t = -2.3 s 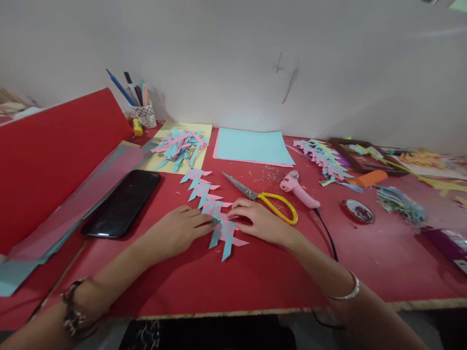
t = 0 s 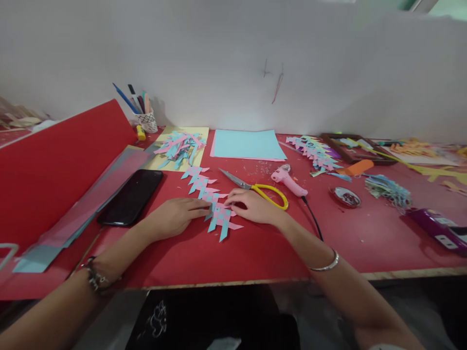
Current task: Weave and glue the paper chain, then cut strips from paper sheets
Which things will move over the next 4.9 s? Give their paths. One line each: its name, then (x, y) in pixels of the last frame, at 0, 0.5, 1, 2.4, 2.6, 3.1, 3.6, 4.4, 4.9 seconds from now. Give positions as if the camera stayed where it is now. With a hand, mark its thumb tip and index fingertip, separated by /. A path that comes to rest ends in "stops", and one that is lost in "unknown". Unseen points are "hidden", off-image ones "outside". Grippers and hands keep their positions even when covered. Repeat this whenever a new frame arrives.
pink and blue woven paper chain: (210, 198) (209, 197) (209, 198) (208, 190) (205, 192) (203, 189) (201, 190) (203, 187) (208, 174)
left hand: (191, 212)/(210, 215) (188, 213)/(209, 218) (179, 189)/(176, 198) (188, 154)/(185, 144) (183, 153)/(177, 141) (178, 154)/(171, 142) (177, 155)/(170, 148) (173, 154)/(167, 147) (184, 147)/(178, 148)
right hand: (232, 206)/(222, 210) (237, 207)/(225, 212) (237, 205)/(233, 207) (232, 192)/(230, 193) (224, 199)/(219, 198) (219, 198)/(219, 202) (216, 201)/(226, 196) (216, 196)/(228, 195) (221, 185)/(223, 193)

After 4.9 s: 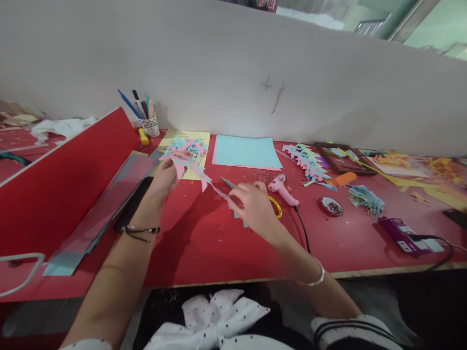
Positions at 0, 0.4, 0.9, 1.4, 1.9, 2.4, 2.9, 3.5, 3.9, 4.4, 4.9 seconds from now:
pink and blue woven paper chain: (215, 188) (220, 202) (220, 199) (220, 199) (218, 198) (220, 201) (218, 200) stops
pink hot glue gun: (279, 187) (279, 187) (279, 187) (279, 187) (279, 187) (279, 187) (287, 179) (280, 218) (260, 226) stops
left hand: (192, 161)/(186, 162) (192, 158)/(195, 159) (209, 211)/(220, 207) (211, 217)/(218, 217) (209, 221)/(219, 219) (208, 221)/(219, 218) (210, 229)/(223, 219) (210, 225)/(221, 222) stops
right hand: (226, 199)/(228, 205) (226, 224)/(226, 213) (233, 232)/(227, 221) (228, 221)/(222, 208) (229, 219)/(222, 213) (276, 201)/(272, 196) (289, 195)/(290, 193) (268, 232)/(274, 240) (253, 239)/(263, 249) (257, 241)/(259, 247) (258, 243)/(259, 248)

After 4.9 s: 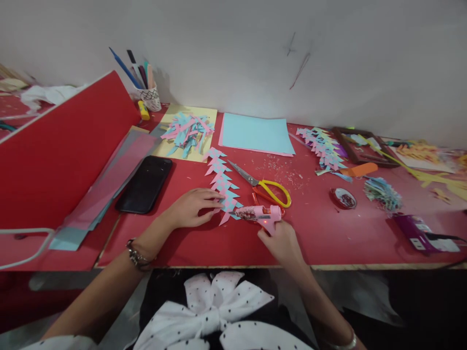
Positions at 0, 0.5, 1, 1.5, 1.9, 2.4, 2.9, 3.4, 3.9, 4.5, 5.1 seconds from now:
pink hot glue gun: (263, 214) (265, 215) (264, 215) (311, 188) (307, 175) (304, 179) stops
small pale string tassel: hidden hidden hidden hidden hidden hidden hidden hidden (370, 195) (312, 169) (245, 184)
light blue folded paper strip: (344, 176) (344, 176) (344, 176) (344, 176) (344, 176) (344, 175) (349, 182) (341, 189) stops
left hand: (213, 211)/(225, 208) (214, 211)/(225, 209) (214, 211)/(224, 208) (213, 212)/(223, 209) (210, 209)/(220, 208) (202, 197)/(205, 197) (201, 196)/(203, 198) (203, 196)/(203, 200) (203, 196)/(202, 200) (227, 188)/(231, 171) (240, 188)/(243, 201)
right hand: (263, 231)/(265, 236) (265, 231)/(266, 236) (263, 230)/(263, 233) (293, 196)/(299, 205) (303, 179)/(310, 189) (340, 173)/(339, 170) (348, 178)/(341, 179) (367, 193)/(358, 189) (376, 176)/(369, 180) (319, 153)/(322, 155) (258, 179)/(258, 170)

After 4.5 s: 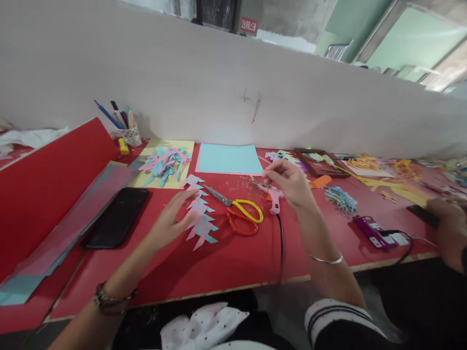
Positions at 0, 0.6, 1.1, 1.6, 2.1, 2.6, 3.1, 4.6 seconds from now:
small pale string tassel: (263, 186) (211, 204) (217, 212) (209, 231) (209, 240) (210, 237) (214, 240) (212, 241)
left hand: (196, 210)/(201, 194) (206, 208)/(211, 220) (206, 221)/(210, 222) (205, 231)/(206, 234) (205, 238)/(204, 236) (189, 236)/(198, 235) (191, 241)/(201, 237) (190, 243)/(200, 237)
right hand: (264, 173)/(268, 174) (220, 198)/(221, 190) (216, 210)/(213, 216) (208, 235)/(206, 243) (208, 242)/(201, 244) (209, 238)/(207, 243) (209, 240)/(207, 245) (208, 243)/(206, 240)

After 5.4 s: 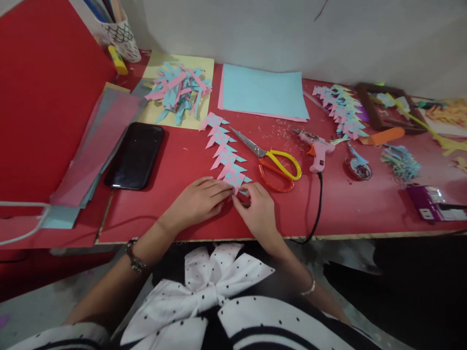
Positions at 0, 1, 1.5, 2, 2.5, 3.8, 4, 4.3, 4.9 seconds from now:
pink and blue woven paper chain: (225, 155) (225, 155) (226, 155) (226, 154) (226, 155) (223, 154) (223, 157) (219, 153) (205, 170)
small pale string tassel: (244, 193) (246, 196) (247, 197) (247, 197) (247, 197) (247, 196) (245, 204) (242, 200) (257, 205)
left hand: (223, 200)/(233, 194) (226, 206)/(236, 194) (227, 206)/(236, 193) (227, 206)/(235, 192) (227, 204)/(235, 191) (228, 207)/(234, 193) (231, 204)/(235, 196) (224, 182)/(233, 174) (239, 195)/(243, 191)
right hand: (237, 195)/(237, 193) (242, 195)/(236, 193) (242, 196)/(235, 193) (241, 194)/(235, 192) (241, 195)/(236, 193) (241, 192)/(240, 189) (235, 198)/(242, 181) (237, 196)/(239, 177) (247, 199)/(245, 194)

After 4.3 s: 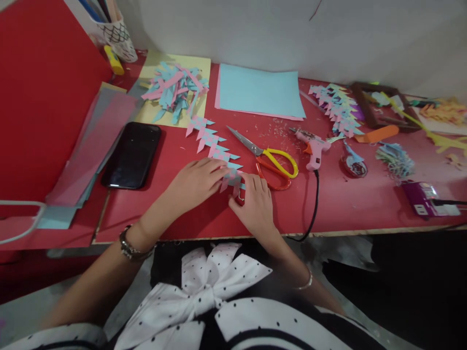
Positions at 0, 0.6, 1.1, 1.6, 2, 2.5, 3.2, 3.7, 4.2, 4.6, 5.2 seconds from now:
pink and blue woven paper chain: (216, 152) (202, 168) stops
small pale string tassel: (240, 198) (254, 203) (281, 209) stops
left hand: (221, 180)/(230, 172) (237, 193)/(241, 189) (235, 194)/(240, 188) (235, 194)/(241, 189) (236, 193)/(242, 187) (236, 193)/(242, 187) (242, 194)/(239, 192) (240, 191)/(239, 192) stops
right hand: (235, 194)/(237, 175) (244, 197)/(243, 192) (244, 193)/(241, 195) (246, 194)/(243, 191) (245, 194)/(242, 197) (247, 194)/(244, 193) (249, 193)/(243, 196) stops

